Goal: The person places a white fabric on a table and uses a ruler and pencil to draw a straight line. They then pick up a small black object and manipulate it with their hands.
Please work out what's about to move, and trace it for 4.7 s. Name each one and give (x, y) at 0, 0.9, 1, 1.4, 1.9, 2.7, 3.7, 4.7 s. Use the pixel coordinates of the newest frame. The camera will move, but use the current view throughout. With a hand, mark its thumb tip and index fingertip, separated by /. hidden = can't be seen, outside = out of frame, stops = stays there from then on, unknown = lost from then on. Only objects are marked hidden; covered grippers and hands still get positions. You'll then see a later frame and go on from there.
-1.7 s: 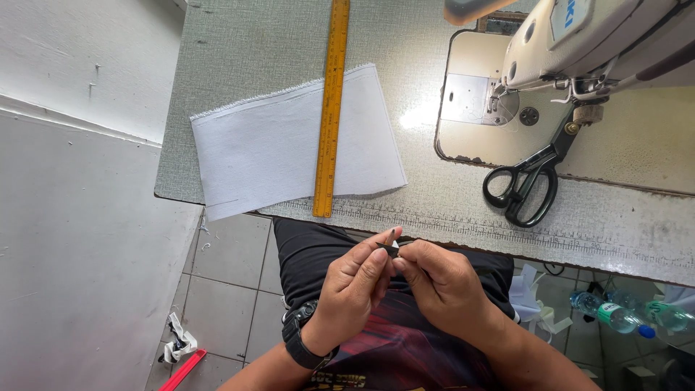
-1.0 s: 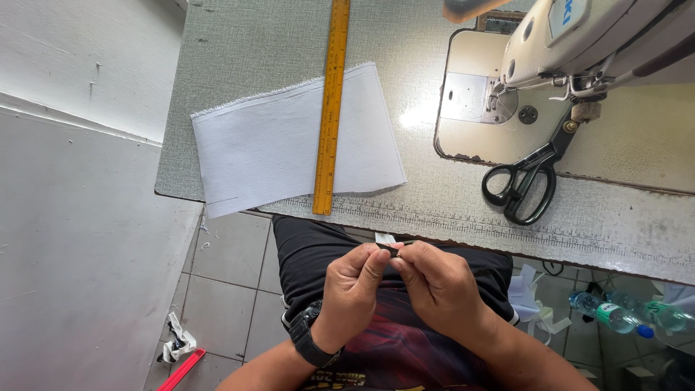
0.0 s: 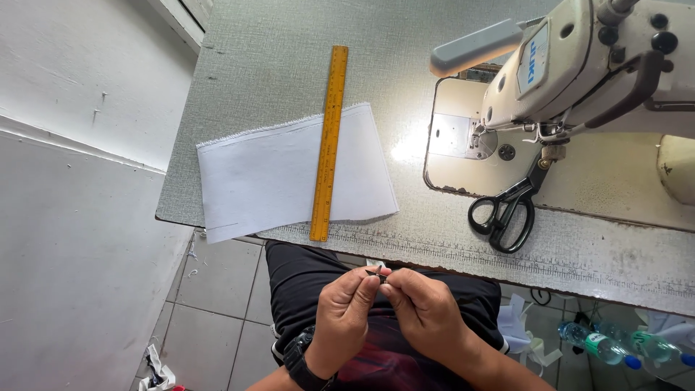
left hand: (375, 279)/(389, 273) (369, 271)/(384, 240) (370, 271)/(385, 242) (371, 267)/(385, 248) (371, 266)/(368, 294) (374, 276)/(388, 269) (370, 269)/(372, 298) (374, 269)/(390, 255)
right hand: (385, 290)/(388, 293) (391, 284)/(392, 278) (391, 283)/(392, 279) (389, 282)/(391, 280) (386, 281)/(389, 276) (388, 290)/(390, 291) (389, 283)/(390, 280) (390, 284)/(391, 283)

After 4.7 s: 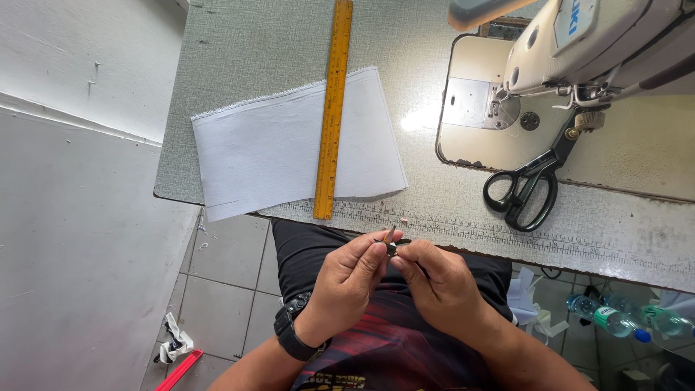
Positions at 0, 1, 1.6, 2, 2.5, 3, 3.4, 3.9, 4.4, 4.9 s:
yellow wooden pencil: (389, 238) (390, 240) (388, 245) (389, 247) (402, 247) (398, 248) (402, 251) (366, 277) (377, 275) (388, 246)
small black thread snips: (393, 248) (392, 250) (391, 254) (395, 258) (410, 257) (405, 254) (404, 254) (440, 232) (395, 252) (393, 253)
left hand: (381, 248)/(399, 234) (383, 256)/(397, 235) (384, 253)/(379, 279) (385, 257)/(378, 283) (402, 254)/(402, 275) (396, 258)/(399, 261) (395, 256)/(403, 261) (375, 243)/(394, 230) (379, 256)/(397, 232) (383, 258)/(393, 241)
right hand: (398, 264)/(400, 262) (401, 264)/(401, 264) (399, 268)/(400, 264) (399, 271)/(401, 265) (413, 270)/(416, 265) (411, 270)/(411, 267) (410, 269)/(410, 263) (442, 249)/(447, 243) (402, 265)/(403, 263) (400, 268)/(402, 265)

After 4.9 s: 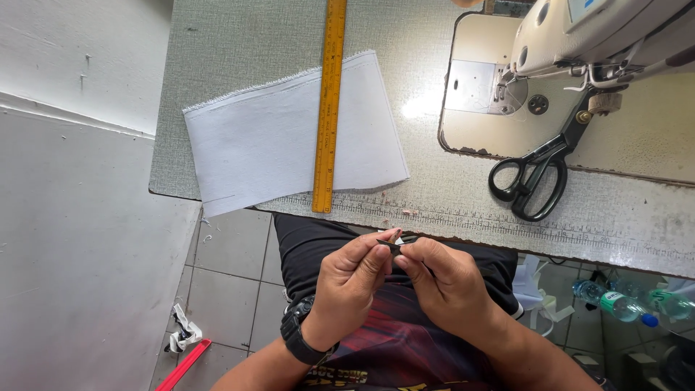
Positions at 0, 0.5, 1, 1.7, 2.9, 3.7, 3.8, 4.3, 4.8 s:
yellow wooden pencil: (391, 240) (386, 246) (377, 280) (395, 239) (388, 244) (381, 281) (381, 281) (394, 253) (394, 245)
small black thread snips: (395, 248) (433, 226) (396, 248) (398, 249) (396, 250) (399, 252) (399, 252) (416, 232) (401, 252)
left hand: (385, 252)/(396, 234) (385, 243)/(393, 266) (385, 253)/(402, 228) (389, 251)/(401, 229) (385, 248)/(388, 271) (388, 256)/(403, 235) (388, 255)/(403, 235) (395, 252)/(406, 262) (391, 260)/(404, 233)
right hand: (403, 263)/(405, 260) (433, 243)/(437, 237) (404, 261)/(406, 262) (406, 263)/(408, 263) (405, 259)/(408, 257) (406, 266)/(407, 268) (407, 266)/(408, 268) (420, 251)/(423, 245) (406, 266)/(410, 269)

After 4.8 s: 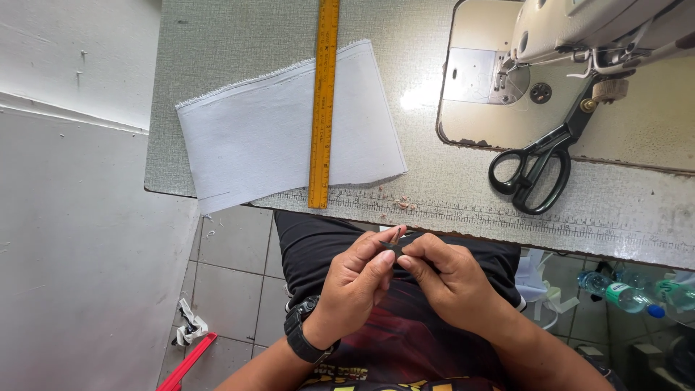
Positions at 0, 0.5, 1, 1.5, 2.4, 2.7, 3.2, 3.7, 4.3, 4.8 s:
yellow wooden pencil: (392, 240) (392, 243) (393, 240) (394, 253) (396, 235) (396, 237) (396, 242) (397, 242) (400, 244) (372, 278)
small black thread snips: (399, 248) (397, 252) (399, 250) (433, 212) (401, 247) (399, 249) (412, 233) (401, 249) (406, 250) (419, 239)
left hand: (388, 255)/(402, 228) (387, 249)/(400, 252) (387, 250)/(402, 234) (386, 252)/(405, 259) (387, 253)/(405, 224) (388, 252)/(405, 229) (392, 253)/(404, 232) (394, 256)/(404, 229) (398, 254)/(407, 241) (380, 259)/(396, 229)
right hand: (404, 262)/(408, 264) (406, 262)/(408, 261) (405, 263)/(409, 266) (430, 241)/(429, 241) (409, 263)/(412, 262) (407, 264)/(410, 262) (419, 250)/(421, 247) (405, 264)/(410, 265) (420, 258)/(418, 256) (425, 261)/(426, 255)

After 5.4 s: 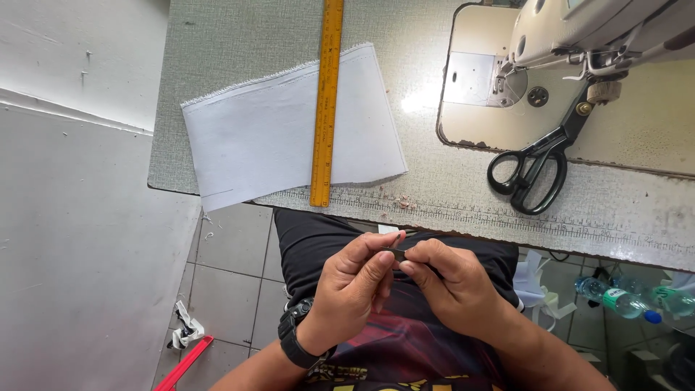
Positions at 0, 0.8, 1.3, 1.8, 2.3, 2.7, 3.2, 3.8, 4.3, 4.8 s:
yellow wooden pencil: (394, 243) (376, 275) (389, 245) (380, 244) (351, 251) (329, 263) (337, 254) (346, 244) stops
small black thread snips: (400, 254) (417, 232) (396, 253) (454, 216) (363, 252) (334, 240) (342, 234) (349, 229) stops
left hand: (388, 257)/(401, 237) (382, 247)/(398, 240) (386, 256)/(400, 235) (380, 249)/(398, 236) (351, 260)/(360, 248) (326, 243)/(337, 238) (335, 232)/(340, 241) (342, 229)/(349, 232) (345, 227)/(351, 235) (343, 226)/(351, 239)
right hand: (406, 268)/(411, 266) (428, 249)/(432, 246) (403, 266)/(405, 266) (454, 235)/(456, 237) (369, 265)/(373, 266) (337, 242)/(341, 247) (345, 235)/(350, 241) (353, 232)/(353, 235) stops

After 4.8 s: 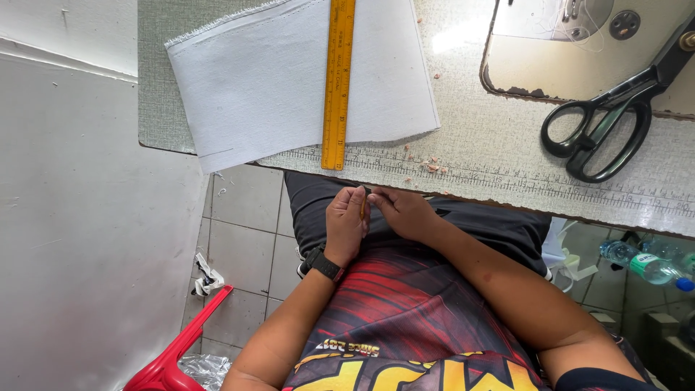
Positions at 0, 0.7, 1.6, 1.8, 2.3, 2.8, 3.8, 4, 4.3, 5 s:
yellow wooden pencil: (363, 211) (362, 216) (362, 215) (363, 195) (365, 214) hidden hidden hidden hidden hidden

